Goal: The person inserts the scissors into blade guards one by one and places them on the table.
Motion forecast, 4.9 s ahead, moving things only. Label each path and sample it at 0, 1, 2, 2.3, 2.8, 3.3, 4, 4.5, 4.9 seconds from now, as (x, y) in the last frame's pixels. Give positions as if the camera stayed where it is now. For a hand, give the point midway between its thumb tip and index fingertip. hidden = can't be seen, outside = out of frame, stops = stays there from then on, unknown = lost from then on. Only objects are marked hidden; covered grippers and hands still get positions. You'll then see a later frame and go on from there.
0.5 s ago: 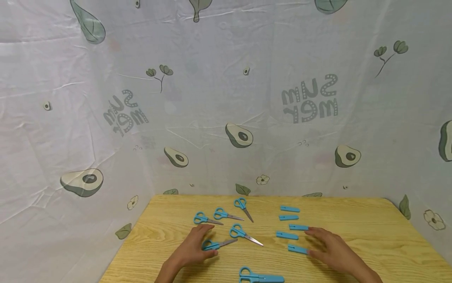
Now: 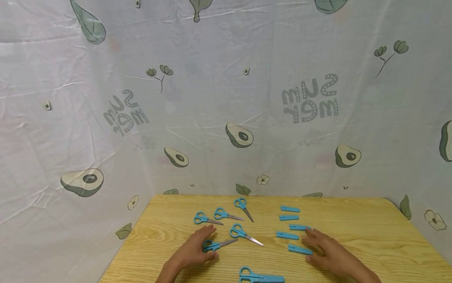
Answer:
blue plastic blade guard: (300, 250) (301, 253) (304, 254) (307, 257) (308, 260) (308, 260) (312, 258) stops
left hand: (222, 241) (222, 252) (218, 251) (218, 252) (217, 250) (218, 251) (221, 250) (221, 248) (220, 246)
right hand: (307, 249) (308, 255) (310, 257) (312, 256) (311, 259) (311, 261) (314, 260) (315, 257) (316, 256)

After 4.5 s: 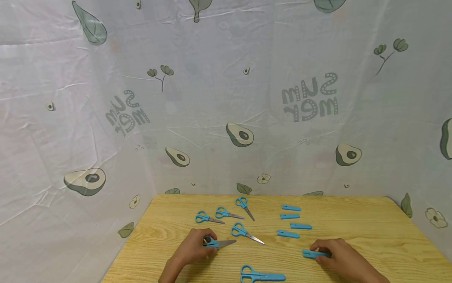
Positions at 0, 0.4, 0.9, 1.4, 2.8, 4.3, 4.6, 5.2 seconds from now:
blue-handled scissors: (216, 244) (216, 244) (216, 242) (216, 238) (222, 231) (230, 234) stops
blue plastic blade guard: (315, 254) (316, 255) (315, 251) (316, 250) (310, 242) (304, 244) (301, 242) (299, 243)
left hand: (222, 246) (221, 245) (218, 238) (219, 235) (224, 228) (232, 231) stops
right hand: (316, 256) (316, 255) (319, 250) (322, 247) (315, 240) (308, 241) (306, 240) (304, 241)

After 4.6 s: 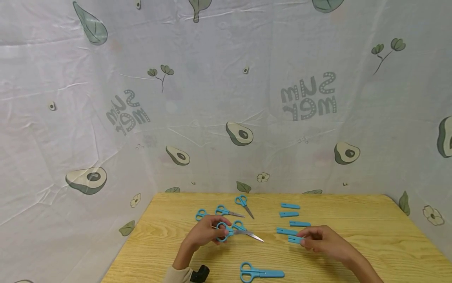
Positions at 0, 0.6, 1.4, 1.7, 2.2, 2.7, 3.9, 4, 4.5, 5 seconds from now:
blue-handled scissors: (232, 231) (232, 231) (237, 230) (238, 230) (241, 231) (243, 231) (249, 232) (249, 232) (253, 233) (253, 232)
blue plastic blade guard: (299, 240) (298, 241) (289, 238) (289, 238) (288, 238) (286, 238) (283, 236) (283, 236) (282, 236) (280, 236)
left hand: (233, 228) (234, 227) (238, 227) (240, 228) (243, 228) (245, 228) (251, 228) (252, 228) (256, 229) (256, 228)
right hand: (305, 238) (302, 238) (294, 237) (294, 237) (293, 236) (291, 236) (288, 235) (288, 235) (286, 236) (283, 234)

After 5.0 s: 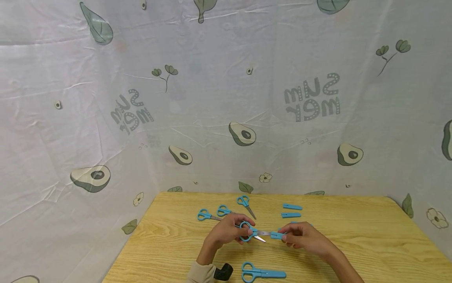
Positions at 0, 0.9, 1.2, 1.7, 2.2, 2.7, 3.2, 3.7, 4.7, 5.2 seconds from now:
blue plastic blade guard: (282, 237) (279, 236) (279, 236) (279, 234) (279, 233) (279, 232) (278, 233) (275, 232) stops
left hand: (258, 228) (261, 229) (262, 229) (263, 228) (263, 227) (264, 227) stops
right hand: (285, 235) (283, 235) (283, 234) (282, 233) (282, 231) (282, 231) (280, 232) stops

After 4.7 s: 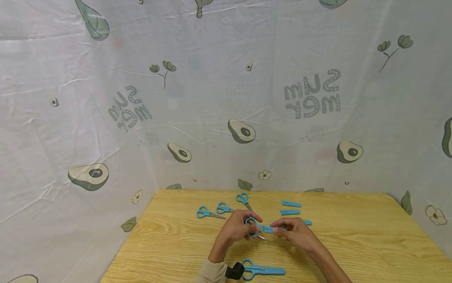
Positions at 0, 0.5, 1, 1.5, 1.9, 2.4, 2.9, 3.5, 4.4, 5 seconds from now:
blue-handled scissors: (261, 229) (261, 230) (261, 232) (261, 233) (260, 238) (259, 242) (257, 245) (256, 248) (256, 251) (257, 253)
blue plastic blade guard: (273, 230) (272, 231) (271, 233) (272, 234) (274, 239) (274, 243) (272, 248) (270, 251) (270, 253) (271, 258)
left hand: (265, 224) (266, 226) (267, 227) (266, 229) (263, 233) (259, 236) (256, 240) (253, 242) (252, 245) (247, 243)
right hand: (276, 227) (276, 229) (276, 231) (277, 233) (278, 236) (280, 242) (282, 247) (282, 251) stops

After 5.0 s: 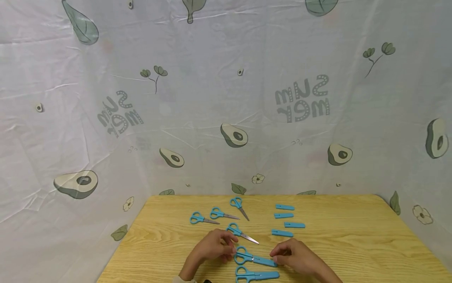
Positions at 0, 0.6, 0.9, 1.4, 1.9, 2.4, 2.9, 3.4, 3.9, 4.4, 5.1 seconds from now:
left hand: (241, 247) (235, 245) (233, 243) (230, 241) (231, 236) (236, 233) (240, 232) (240, 231) (241, 230) (244, 229) (244, 233)
right hand: (277, 257) (291, 251) (293, 250) (299, 246) (299, 243) (298, 243) (291, 237) (289, 235) (286, 235) (283, 234) (282, 236)

